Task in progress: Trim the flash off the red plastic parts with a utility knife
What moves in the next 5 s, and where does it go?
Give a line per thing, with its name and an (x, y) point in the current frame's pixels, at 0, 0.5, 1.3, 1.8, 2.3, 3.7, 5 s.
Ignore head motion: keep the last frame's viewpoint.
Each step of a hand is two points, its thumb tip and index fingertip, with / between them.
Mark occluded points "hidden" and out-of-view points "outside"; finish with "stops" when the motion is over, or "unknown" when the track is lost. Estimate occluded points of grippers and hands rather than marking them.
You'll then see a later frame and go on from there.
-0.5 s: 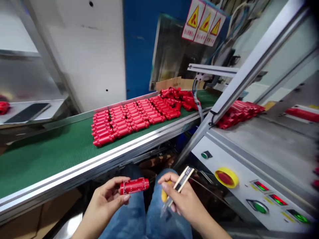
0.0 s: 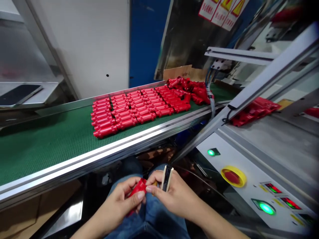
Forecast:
red plastic cylindrical part: (137, 193) (150, 179) (149, 179) (142, 186) (141, 195) (137, 204) (138, 191)
cream utility knife: (166, 182) (176, 184) (181, 190) (179, 210) (179, 209) (175, 207) (168, 208)
left hand: (146, 190)/(147, 194) (145, 181)/(139, 178) (141, 181)/(138, 179) (143, 177)/(137, 183) (139, 179)/(139, 174) (137, 184)/(146, 197) (136, 187)/(136, 180)
right hand: (148, 187)/(148, 191) (158, 177)/(160, 186) (162, 180)/(161, 191) (158, 194)/(155, 197) (157, 198)/(155, 205) (154, 202)/(150, 195) (151, 204)/(148, 191)

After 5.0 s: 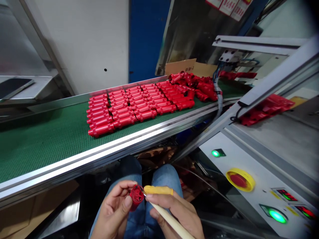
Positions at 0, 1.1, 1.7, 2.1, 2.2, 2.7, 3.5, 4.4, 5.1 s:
red plastic cylindrical part: (136, 198) (135, 199) (135, 201) (135, 197) (133, 203) (130, 213) (129, 210) (133, 198) (134, 201)
cream utility knife: (170, 220) (174, 219) (170, 221) (187, 207) (192, 203) (176, 221) (166, 225) (191, 215) (160, 206)
left hand: (133, 194)/(134, 184) (132, 194)/(135, 185) (134, 191)/(138, 187) (134, 187)/(138, 185) (132, 186)/(140, 188) (131, 185)/(138, 202) (127, 188)/(137, 199) (132, 185)/(141, 184) (138, 202)/(144, 190)
right hand: (150, 213)/(147, 199) (151, 212)/(149, 201) (158, 219)/(151, 210) unknown

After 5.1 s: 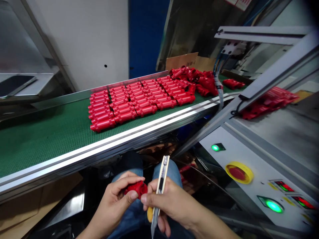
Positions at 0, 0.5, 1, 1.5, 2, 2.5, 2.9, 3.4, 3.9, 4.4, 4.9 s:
cream utility knife: (159, 195) (171, 197) (211, 189) (183, 195) (175, 190) (172, 188) (185, 208) (179, 211) (169, 218) (182, 213) (180, 214)
left hand: (138, 191)/(145, 181) (141, 190)/(147, 182) (134, 185)/(139, 177) (141, 199)/(135, 183) (142, 200)/(135, 184) (142, 199)/(134, 184) (140, 198)/(134, 182) (140, 199)/(136, 183) (138, 199)/(136, 184) stops
right hand: (138, 197)/(145, 205) (148, 197)/(145, 203) (161, 177)/(161, 183) (157, 188)/(151, 184) (156, 181)/(149, 182) (154, 179)/(148, 182) (153, 201)/(151, 192) (149, 205)/(147, 195) (150, 206)/(146, 203) (156, 206)/(153, 198) (156, 205)/(154, 199)

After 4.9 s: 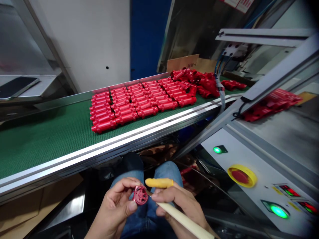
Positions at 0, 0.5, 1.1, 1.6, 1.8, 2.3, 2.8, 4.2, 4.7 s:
red plastic cylindrical part: (140, 195) (133, 202) (131, 207) (131, 207) (131, 207) (128, 206) (129, 205) (129, 197) (133, 189)
cream utility knife: (181, 218) (201, 200) (185, 209) (185, 210) (186, 211) (172, 202) (169, 201) (176, 195) (159, 224)
left hand: (138, 200)/(138, 186) (131, 185)/(142, 187) (134, 185)/(137, 203) (134, 185)/(136, 203) (133, 186)/(136, 203) (128, 179)/(138, 202) (128, 183)/(136, 198) (128, 177)/(135, 192) (129, 178)/(136, 176)
right hand: (157, 209)/(155, 203) (168, 189)/(166, 184) (152, 219)/(150, 212) (152, 219)/(149, 213) (152, 220)/(150, 212) (155, 207)/(149, 204) (152, 195)/(148, 202) (147, 204)/(152, 217) (145, 202)/(147, 209)

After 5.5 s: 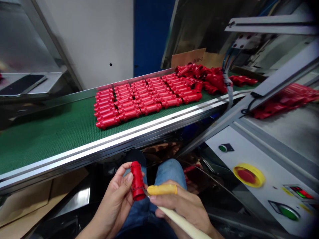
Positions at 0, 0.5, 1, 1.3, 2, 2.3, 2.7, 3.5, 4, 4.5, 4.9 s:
red plastic cylindrical part: (137, 181) (138, 182) (136, 182) (136, 183) (137, 183) (137, 183) (138, 185) (138, 183) (137, 182) (139, 192) (141, 194)
cream utility knife: (179, 221) (178, 221) (182, 222) (180, 221) (181, 223) (180, 224) (184, 223) (188, 219) (167, 223) (173, 230) (167, 233)
left hand: (134, 172)/(134, 164) (135, 175)/(135, 165) (133, 173)/(135, 164) (133, 174)/(133, 165) (135, 174)/(135, 165) (135, 175)/(135, 165) (135, 174)/(136, 165) (135, 173)/(135, 166) (135, 173)/(135, 166) (139, 175)/(149, 174) (141, 178)/(151, 179)
right hand: (157, 212)/(151, 202) (158, 212)/(153, 207) (158, 215)/(153, 208) (157, 216)/(152, 205) (159, 217)/(154, 208) (157, 217)/(151, 209) (158, 217)/(152, 205) (161, 205)/(156, 196) (154, 222)/(149, 207) (153, 230)/(147, 221) outside/(140, 231)

